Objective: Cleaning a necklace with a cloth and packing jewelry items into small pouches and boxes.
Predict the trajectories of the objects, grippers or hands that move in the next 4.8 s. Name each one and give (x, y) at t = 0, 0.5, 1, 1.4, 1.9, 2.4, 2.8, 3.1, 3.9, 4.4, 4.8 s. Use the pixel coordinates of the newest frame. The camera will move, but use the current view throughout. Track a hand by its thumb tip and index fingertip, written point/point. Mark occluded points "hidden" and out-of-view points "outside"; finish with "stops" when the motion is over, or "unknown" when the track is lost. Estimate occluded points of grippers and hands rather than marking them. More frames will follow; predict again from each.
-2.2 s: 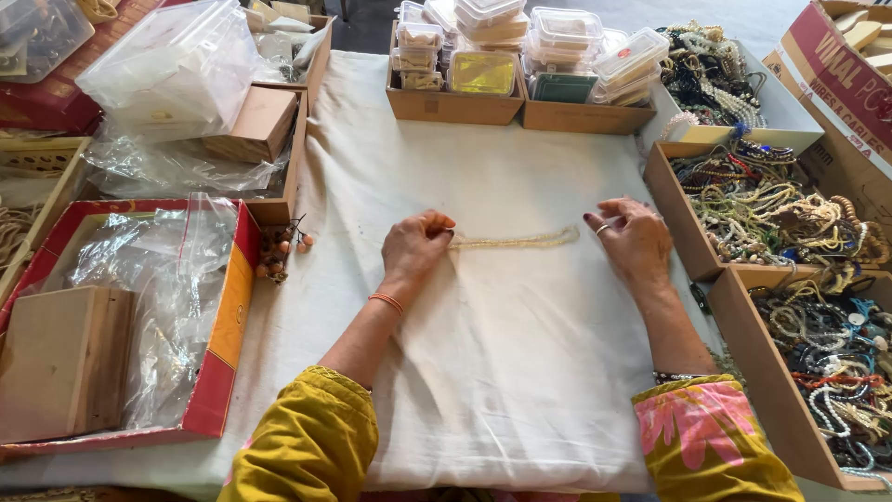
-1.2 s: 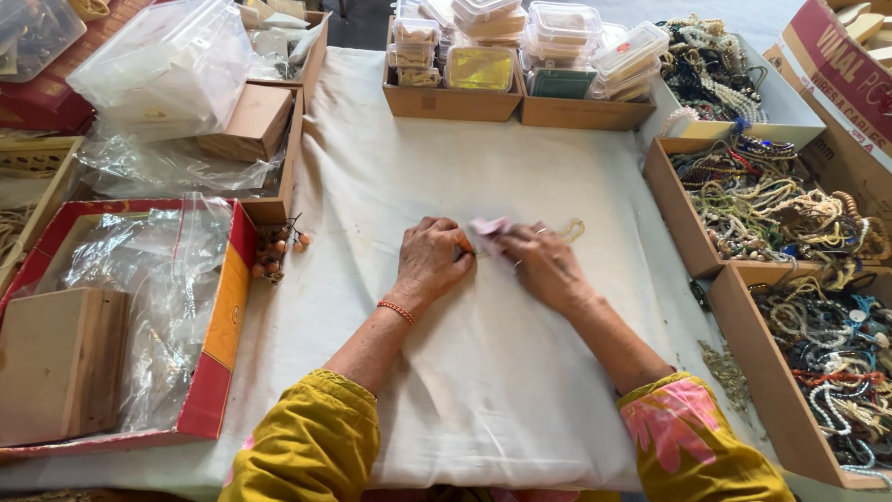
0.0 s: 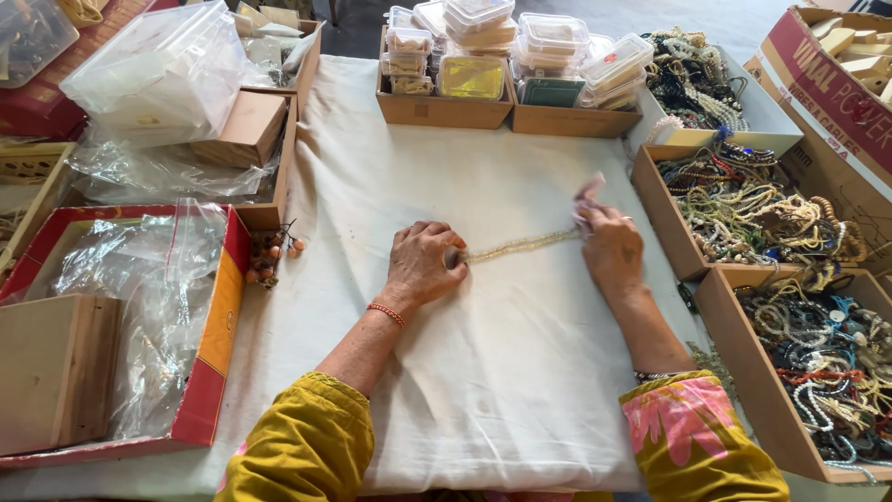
cream bead necklace: (521, 247) (495, 251) (552, 242) (526, 249) (566, 238) (510, 252) (503, 248) (520, 247) (505, 250) (525, 246) (553, 240)
small pink cloth: (588, 199) (525, 226) (477, 246) (587, 217) (489, 243) (541, 199) (529, 222) (572, 197) (531, 205) (586, 217) (478, 253)
right hand: (582, 219)/(580, 205) (549, 239)/(531, 230) (496, 262)/(486, 247) (586, 232)/(589, 225) (507, 259)/(495, 250) (540, 227)/(535, 213) (547, 237)/(540, 232) (571, 218)/(574, 207) (533, 227)/(534, 210) (585, 225)/(579, 218) (499, 264)/(482, 252)

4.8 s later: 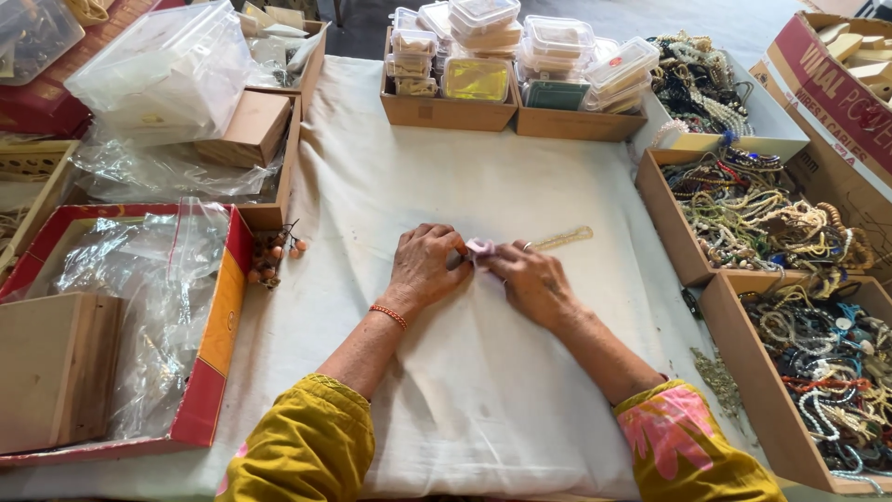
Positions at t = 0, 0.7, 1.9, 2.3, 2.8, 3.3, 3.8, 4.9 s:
cream bead necklace: (556, 240) (568, 232) (527, 247) (566, 235) (506, 255) (525, 247) (495, 253) (465, 232)
small pink cloth: (481, 252) (491, 230) (589, 222) (495, 242) (535, 209) (583, 222) (507, 236) (625, 253)
left hand: (465, 262)/(460, 254) (468, 264)/(462, 255) (466, 263)/(463, 258) (466, 264)/(461, 259) (465, 265)/(464, 259) (465, 264)/(462, 258) (466, 263)/(463, 259) (412, 193)/(431, 180)
right hand: (502, 263)/(485, 252) (506, 249)/(492, 229) (591, 229)/(591, 224) (526, 260)/(496, 247) (534, 232)/(532, 221) (578, 230)/(582, 225) (527, 252)/(505, 244) (516, 261)/(507, 251)

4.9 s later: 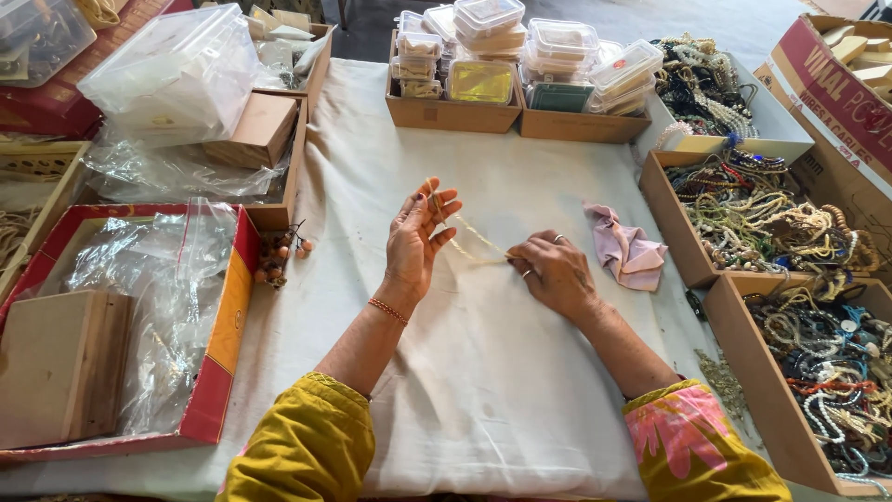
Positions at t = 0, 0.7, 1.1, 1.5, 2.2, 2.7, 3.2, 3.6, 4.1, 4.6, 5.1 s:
cream bead necklace: (471, 234) (524, 268) (552, 265) (489, 228) (509, 262) (502, 259) (507, 222) (535, 225) (533, 241) (537, 239) (512, 251)
small pink cloth: (626, 250) (626, 250) (626, 250) (626, 250) (626, 250) (626, 250) (626, 250) (626, 250) (625, 214) (589, 213) (625, 250)
left hand: (419, 195)/(437, 182) (513, 258)/(523, 258) (524, 287)/(542, 285) (475, 232)/(472, 187) (509, 276)/(503, 275) (501, 263)/(502, 267) (449, 214)/(455, 223) (468, 230)/(470, 239) (478, 262)/(481, 241) (502, 289)/(496, 251) (497, 283)/(500, 249)
right hand: (521, 264)/(512, 253) (544, 233)/(541, 228) (559, 233)/(555, 223) (510, 261)/(513, 253) (520, 265)/(506, 244) (511, 263)/(505, 258) (560, 222)/(554, 217) (603, 207)/(603, 204) (599, 241)/(610, 213) (588, 226)/(588, 212) (526, 266)/(523, 258)

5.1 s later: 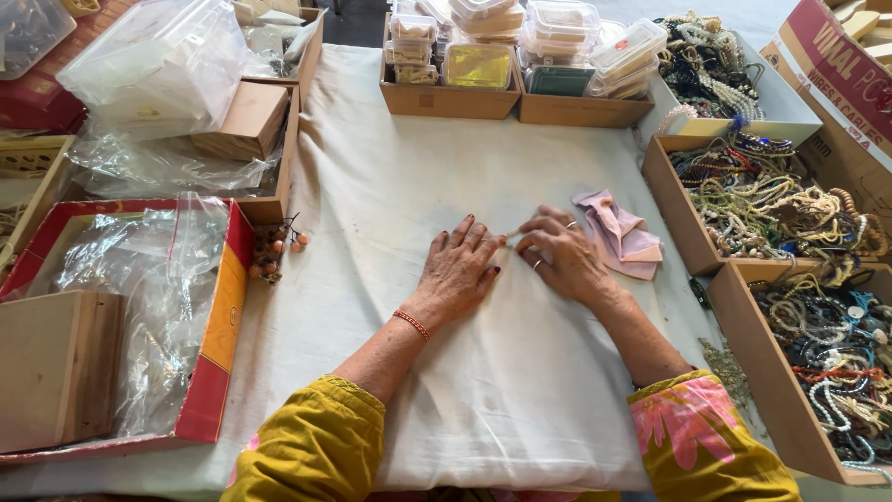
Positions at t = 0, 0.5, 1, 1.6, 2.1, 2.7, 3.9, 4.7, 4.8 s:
cream bead necklace: (510, 240) (486, 227) (510, 213) (514, 232) (550, 227) (514, 247) (525, 239) stops
small pink cloth: (620, 236) (620, 236) (620, 236) (607, 220) (485, 229) (566, 185) (587, 207) (608, 206) (595, 190)
left hand: (495, 272)/(498, 238) (448, 208)/(456, 212) (442, 206)/(444, 210) (444, 245)/(446, 240) (484, 262)/(482, 256) (471, 262)/(471, 255) (468, 254)/(464, 252) (466, 252)/(462, 244) (467, 253)/(459, 240)
right hand: (525, 255)/(522, 247) (529, 244)/(526, 233) (580, 210)/(574, 198) (593, 231)/(600, 213) (498, 264)/(482, 238) (558, 213)/(560, 200) (588, 225)/(581, 222) (604, 222)/(596, 211) (585, 210)/(585, 200)

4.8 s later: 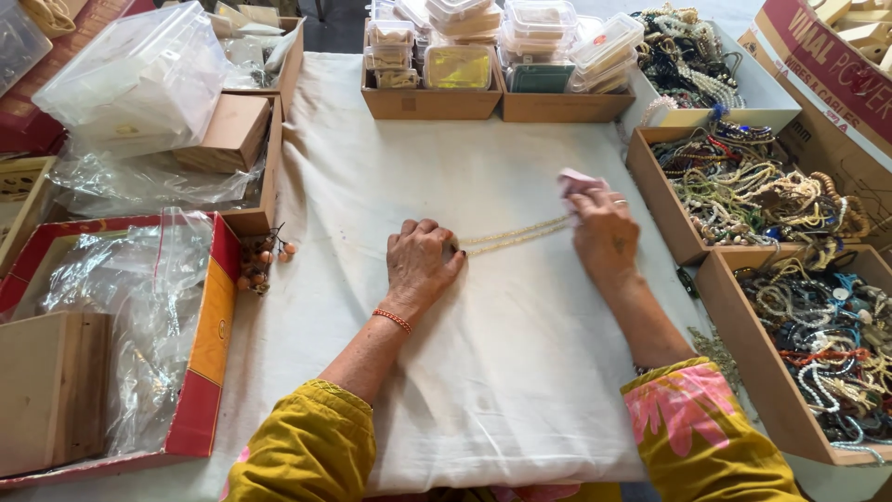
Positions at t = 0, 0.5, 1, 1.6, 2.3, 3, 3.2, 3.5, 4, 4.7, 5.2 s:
cream bead necklace: (517, 236) (506, 236) (552, 223) (563, 222) (497, 244) (510, 237) (554, 223) (518, 237) (552, 237) (494, 249) (496, 225)
small pink cloth: (578, 187) (551, 208) (472, 236) (493, 208) (527, 188) (556, 180) (474, 236) (574, 203) (628, 188) (638, 219) (638, 219)
left hand: (459, 255)/(451, 242) (455, 255)/(456, 251) (461, 260)/(458, 251) (464, 259)/(460, 254) (461, 258)/(458, 253) (460, 258)/(457, 254) (462, 258)/(458, 249) (465, 261)/(459, 255) (490, 280)/(492, 256) (475, 243)/(472, 238) (421, 209)/(426, 215)
right hand: (574, 207)/(574, 197) (564, 225)/(555, 217) (501, 258)/(472, 247) (508, 245)/(490, 225) (530, 222)/(517, 207) (552, 209)/(546, 194) (505, 255)/(478, 245) (576, 219)/(572, 212) (623, 207)/(625, 188) (501, 267)/(502, 242) (556, 218)/(558, 210)

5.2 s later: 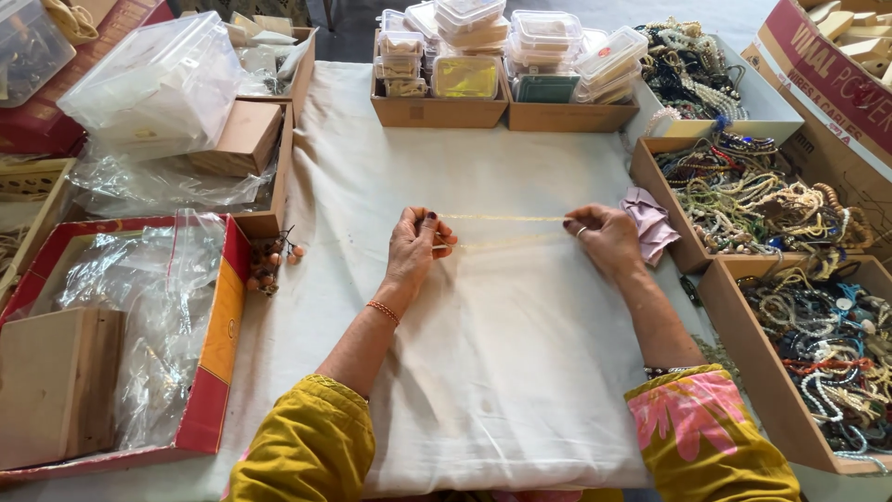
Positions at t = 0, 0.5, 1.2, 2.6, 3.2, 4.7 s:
cream bead necklace: (506, 230) (537, 239) (543, 238) (535, 245) (513, 249) (508, 248)
small pink cloth: (648, 224) (639, 198) (612, 190) (588, 205) (545, 215) (540, 221)
left hand: (432, 213)/(437, 219) (462, 255)/(470, 230) (480, 267)/(476, 254) (477, 265)/(464, 265) (469, 265)/(468, 261) (466, 261)/(461, 256)
right hand: (566, 224)/(568, 217) (599, 229)/(617, 206) (618, 210)/(613, 189) (604, 225)/(591, 211) (567, 231)/(553, 220) (570, 236)/(545, 227)

